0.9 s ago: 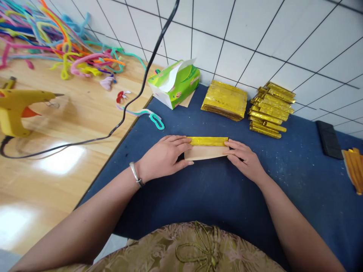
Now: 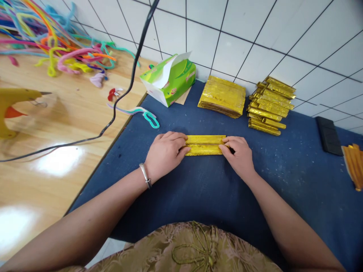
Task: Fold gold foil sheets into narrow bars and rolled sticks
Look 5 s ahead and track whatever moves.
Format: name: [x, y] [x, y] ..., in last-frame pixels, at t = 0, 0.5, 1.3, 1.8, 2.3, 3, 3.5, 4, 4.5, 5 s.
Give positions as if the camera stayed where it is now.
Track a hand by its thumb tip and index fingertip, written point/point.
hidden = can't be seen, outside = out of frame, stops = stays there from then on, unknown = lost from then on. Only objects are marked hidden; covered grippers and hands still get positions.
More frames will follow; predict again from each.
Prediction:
gold foil sheet: [205, 145] [205, 146] [205, 146] [204, 146] [206, 146] [207, 151] stops
left hand: [189, 148]/[187, 148] [189, 149]/[186, 146] [188, 150]/[194, 145] [185, 151]/[195, 145] [190, 156]/[195, 150] [197, 165]/[200, 158] [196, 164]/[201, 158] [196, 164]/[204, 157] [200, 167]/[202, 158] [199, 167]/[206, 161]
right hand: [223, 146]/[223, 150] [222, 147]/[224, 150] [221, 147]/[222, 140] [221, 147]/[220, 143] [225, 142]/[221, 140] [222, 139]/[217, 135] stops

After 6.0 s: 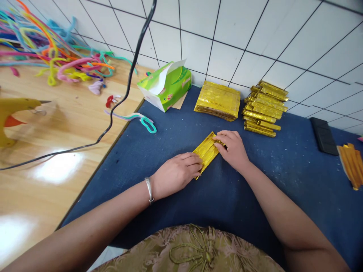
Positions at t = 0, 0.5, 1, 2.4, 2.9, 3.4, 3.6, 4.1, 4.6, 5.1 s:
gold foil sheet: [205, 154] [205, 155] [206, 155] [197, 168] [200, 165] [199, 164] [199, 166] [200, 160] [200, 162] [200, 165]
left hand: [199, 174]/[204, 170] [201, 176]/[207, 168] [200, 177]/[208, 170] [197, 225]/[199, 190] [215, 213]/[207, 173] [211, 215]/[206, 174] [209, 219]/[206, 179] [209, 201]/[211, 175] [209, 210]/[209, 174] [205, 208]/[204, 176]
right hand: [218, 143]/[213, 139] [217, 143]/[214, 139] [224, 139]/[219, 136] [197, 157]/[194, 139] [199, 156]/[194, 140] [203, 152]/[198, 136] stops

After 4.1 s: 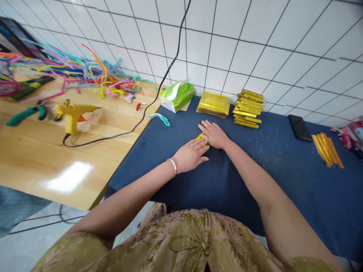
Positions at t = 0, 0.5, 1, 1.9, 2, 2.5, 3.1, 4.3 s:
left hand: [208, 160]/[209, 148] [208, 169]/[207, 148] [205, 168]/[204, 150] [205, 170]/[202, 152] [205, 171]/[203, 152] [203, 174]/[203, 154] [202, 174]/[202, 155] unknown

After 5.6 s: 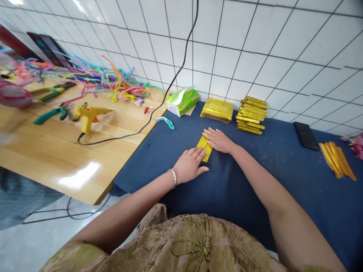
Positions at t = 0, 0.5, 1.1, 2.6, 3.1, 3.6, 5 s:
left hand: [209, 168]/[207, 151] [202, 151]/[210, 149] [199, 152]/[210, 151] [207, 178]/[214, 157] [207, 178]/[214, 157] [207, 177]/[214, 156] [206, 174]/[217, 157]
right hand: [209, 142]/[203, 134] [209, 138]/[201, 132] [208, 136]/[202, 128] [199, 134]/[195, 125] [200, 130]/[196, 122] [196, 141]/[194, 130] [197, 126]/[197, 121]

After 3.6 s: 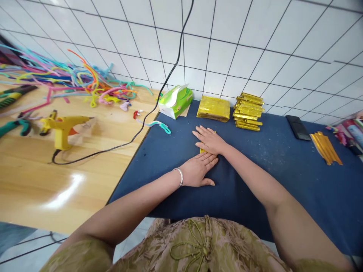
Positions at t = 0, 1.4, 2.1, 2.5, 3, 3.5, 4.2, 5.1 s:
left hand: [215, 185]/[219, 160] [214, 181]/[221, 161] [210, 163]/[216, 160] [205, 160]/[206, 154] [205, 162]/[208, 144] [205, 161]/[207, 137] [205, 160]/[209, 137] [205, 162]/[211, 143]
right hand: [197, 145]/[193, 133] [196, 129]/[194, 123] [211, 146]/[205, 142] [208, 153]/[204, 142] unknown

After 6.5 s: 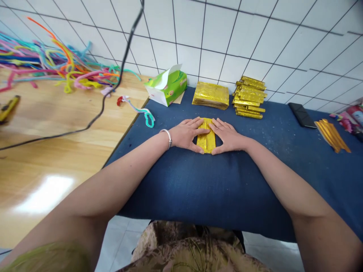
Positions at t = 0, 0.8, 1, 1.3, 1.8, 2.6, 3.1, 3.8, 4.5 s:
left hand: [202, 152]/[209, 130] [202, 150]/[209, 130] [203, 141]/[209, 131] [203, 140]/[209, 131] [205, 140]/[209, 141] [202, 154]/[210, 141] [199, 149]/[204, 146] [202, 144]/[204, 144] [201, 142]/[198, 145]
right hand: [214, 152]/[209, 123] [219, 148]/[211, 147] [218, 149]/[211, 148] [218, 149]/[211, 148] [218, 149]/[211, 146] [218, 150]/[212, 148] [219, 150]/[213, 149] [217, 145]/[214, 146] [217, 143]/[220, 147]

